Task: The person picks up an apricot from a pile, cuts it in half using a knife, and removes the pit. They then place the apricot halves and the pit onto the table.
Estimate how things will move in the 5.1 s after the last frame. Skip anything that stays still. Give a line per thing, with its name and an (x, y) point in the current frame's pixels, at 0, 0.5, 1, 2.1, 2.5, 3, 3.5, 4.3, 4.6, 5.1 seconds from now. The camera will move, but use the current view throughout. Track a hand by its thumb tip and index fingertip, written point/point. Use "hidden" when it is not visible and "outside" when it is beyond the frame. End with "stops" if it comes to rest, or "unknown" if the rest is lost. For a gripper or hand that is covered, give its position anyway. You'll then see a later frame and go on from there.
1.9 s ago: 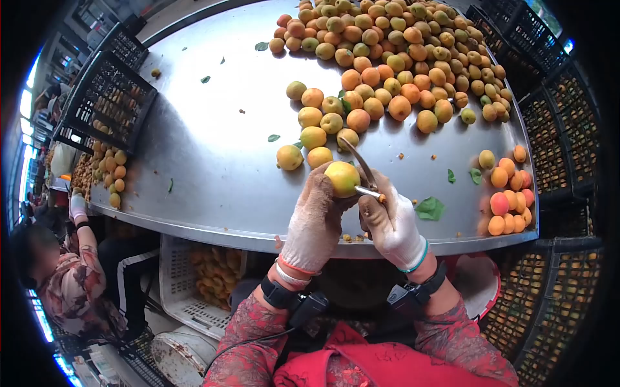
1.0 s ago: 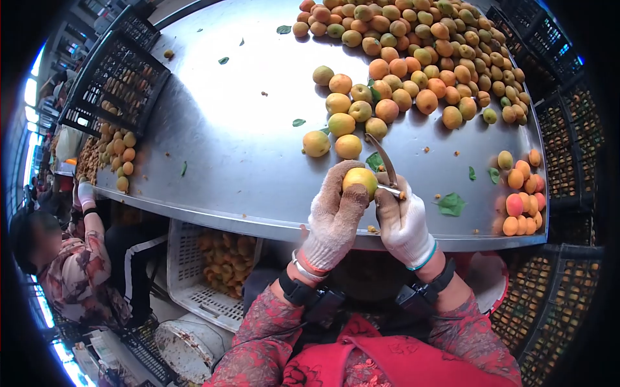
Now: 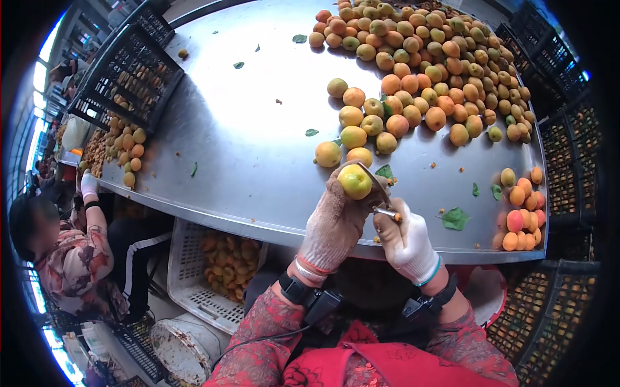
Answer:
curved knife with red handle: (387, 205) (383, 209) (383, 209) (376, 204) (369, 208) (368, 205) (371, 205) (375, 201) (369, 204) (375, 203)
left hand: (329, 178)/(360, 162) (326, 178)/(362, 164) (329, 178)/(356, 161) (341, 178)/(373, 171) (322, 172)/(367, 166) (321, 172)/(355, 170) (339, 178)/(364, 169) (346, 175)/(355, 161) (340, 175)/(370, 170) (348, 178)/(373, 173)
right hand: (375, 219)/(381, 209) (367, 222)/(377, 211) (367, 221)/(376, 215) (358, 213)/(370, 205) (352, 217)/(367, 207) (355, 214)/(368, 204) (354, 215)/(370, 210) (362, 212)/(372, 206) stops

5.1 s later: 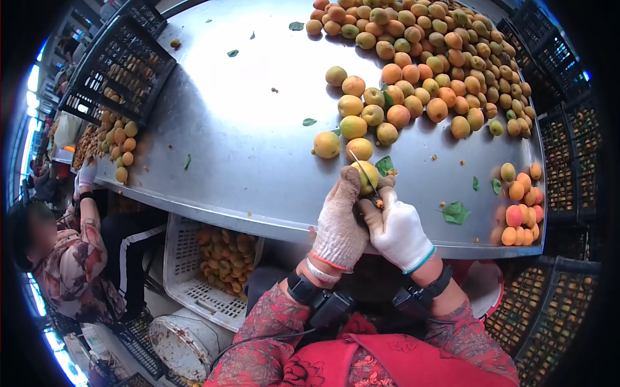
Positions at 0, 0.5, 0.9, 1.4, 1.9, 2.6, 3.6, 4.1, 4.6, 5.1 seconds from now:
curved knife with red handle: (377, 196) (375, 195) (380, 198) (377, 198) (371, 203) (369, 213) (427, 191) (408, 189) (393, 216) (418, 202)
yellow-green apricot: (362, 177) (357, 176) (346, 176) (355, 174) (349, 180) (351, 190) (401, 199) (396, 191) (389, 197) (381, 202)
left hand: (350, 171)/(375, 165) (348, 173)/(366, 164) (348, 179)/(352, 150) (360, 184)/(355, 150) (361, 193)/(354, 158) (362, 197)/(361, 169) (400, 203)/(403, 179) (390, 210)/(388, 187) (393, 226)/(397, 213) (359, 183)/(386, 187)
right hand: (362, 205)/(375, 199) (367, 209)/(373, 203) (369, 201)/(365, 198) (361, 208)/(365, 197) (358, 213)/(365, 205) (357, 229)/(350, 230) (410, 176)/(415, 186) (396, 187)/(399, 188) (382, 206)/(395, 203) (400, 197)/(405, 197)

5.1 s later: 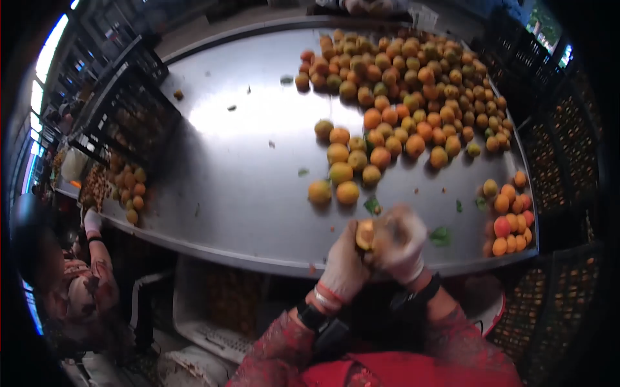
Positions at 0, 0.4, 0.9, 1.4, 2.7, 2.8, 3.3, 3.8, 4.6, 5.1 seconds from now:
curved knife with red handle: (395, 230) (408, 204) (409, 209) (413, 210) (436, 203) (427, 205) (457, 204) (456, 217) (404, 199) (384, 214)
yellow-green apricot: (367, 235) (374, 227) (367, 223) (369, 222) (371, 220) (373, 220) (385, 232) (388, 239) (359, 211) (329, 198)
brown apricot pit: hidden (360, 229) (351, 221) (358, 219) (361, 216) (363, 216) (376, 227) (383, 236) (346, 213) (315, 204)
left hand: (348, 221)/(372, 222) (355, 218)/(372, 212) (331, 211)/(363, 201) (349, 209)/(369, 202) (353, 209)/(365, 199) (357, 210)/(368, 198) (377, 221)/(374, 201) (394, 239)/(383, 213) (328, 208)/(352, 194) (302, 201)/(321, 183)
right hand: (380, 229)/(384, 227) (387, 212)/(388, 206) (390, 211)/(389, 204) (399, 209)/(396, 201) (450, 184)/(434, 174) (430, 192)/(414, 187) (447, 188)/(438, 176) (438, 200)/(437, 188) (382, 214)/(390, 194) (377, 225)/(379, 204)

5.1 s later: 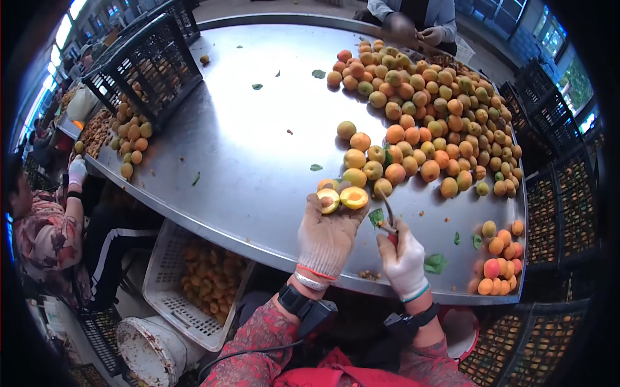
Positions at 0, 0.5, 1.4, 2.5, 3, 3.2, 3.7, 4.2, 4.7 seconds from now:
curved knife with red handle: (392, 228) (391, 239) (415, 234) (406, 237) (413, 234) (405, 237) (411, 229) (396, 225) (404, 225)
yellow-green apricot: (341, 199) (341, 201) (356, 222) (379, 244) (378, 237) (375, 242) (375, 246) (308, 191) (354, 232)
brown apricot pit: (325, 202) (327, 203) (346, 213) hidden hidden hidden hidden (373, 227) (376, 225)
left hand: (313, 196)/(336, 183) (316, 196)/(339, 184) (331, 204)/(357, 197) (370, 235)/(381, 236) (383, 250)/(378, 237) (383, 253)/(378, 247) (367, 227)/(378, 233) (254, 196)/(296, 183) (340, 219)/(345, 209)
right hand: (383, 238)/(390, 217) (375, 244)/(390, 220) (392, 233)/(394, 224) (389, 243)/(386, 236) (395, 232)/(391, 231) (390, 237)/(388, 232) (400, 224)/(390, 226) (385, 219)/(381, 222) (391, 220)/(385, 220)

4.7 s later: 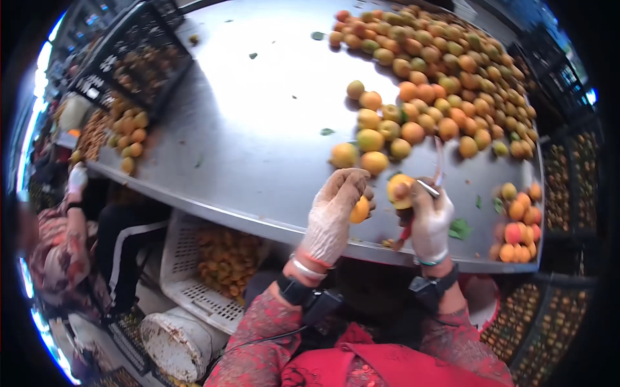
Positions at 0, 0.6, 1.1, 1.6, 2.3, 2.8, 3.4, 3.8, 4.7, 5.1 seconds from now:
curved knife with red handle: (431, 190) (426, 200) (421, 200) (496, 210) (483, 192) (468, 194) (467, 193) (420, 219) (476, 190) (474, 187)
yellow-green apricot: (378, 199) (396, 212) (388, 201) (404, 225) (408, 231) (405, 237) (402, 237) (393, 245) hidden hidden
brown apricot pit: (401, 191) hidden hidden (388, 224) (391, 232) (390, 239) (363, 237) hidden hidden (477, 201)
left hand: (362, 186)/(365, 174) (405, 228)/(402, 215) (398, 213)/(389, 186) (413, 234)/(411, 212) (413, 240)/(414, 221) (419, 249)/(414, 227) (411, 244)/(407, 228) (400, 210)/(408, 222) (230, 238)/(224, 230) (354, 168)/(353, 139)
right hand: (417, 184)/(410, 184) (410, 198)/(402, 202) (406, 195)/(400, 194) (503, 195)/(497, 171) (476, 179)/(458, 169) (465, 178)/(447, 182) (464, 177)/(449, 184) (406, 233)/(406, 209) (470, 192)/(461, 194) (471, 189)/(461, 194)

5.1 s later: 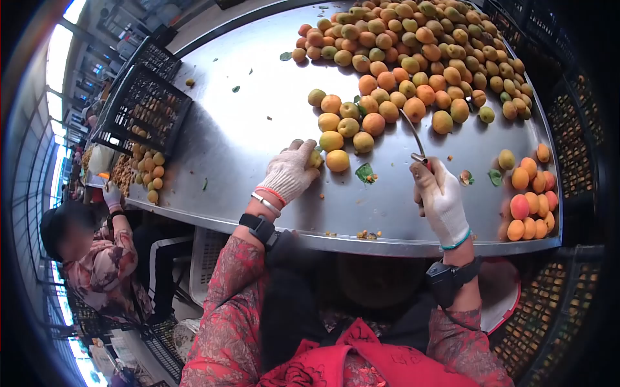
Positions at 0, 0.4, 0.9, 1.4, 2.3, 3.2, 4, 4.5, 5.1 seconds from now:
curved knife with red handle: (424, 161) (387, 175) (364, 194) (360, 197) (366, 192) (337, 204) stops
yellow apricot with orange blush: (312, 158) (323, 170) (347, 192) (338, 199) (323, 192) (313, 183) (321, 182) stops
left hand: (316, 169)/(311, 144) (330, 194)/(328, 152) (359, 213)/(348, 174) (349, 222)/(337, 181) (317, 214)/(331, 170) (313, 196)/(318, 165) (291, 171)/(323, 167) (306, 178)/(323, 161) (287, 172)/(330, 165)
right hand: (416, 164)/(414, 172) (385, 181)/(372, 189) (352, 203)/(364, 203) (345, 211)/(358, 211) (355, 199)/(355, 211) (325, 215)/(338, 214) (326, 209)/(342, 207) (322, 209)/(340, 211) (326, 206)/(342, 204)

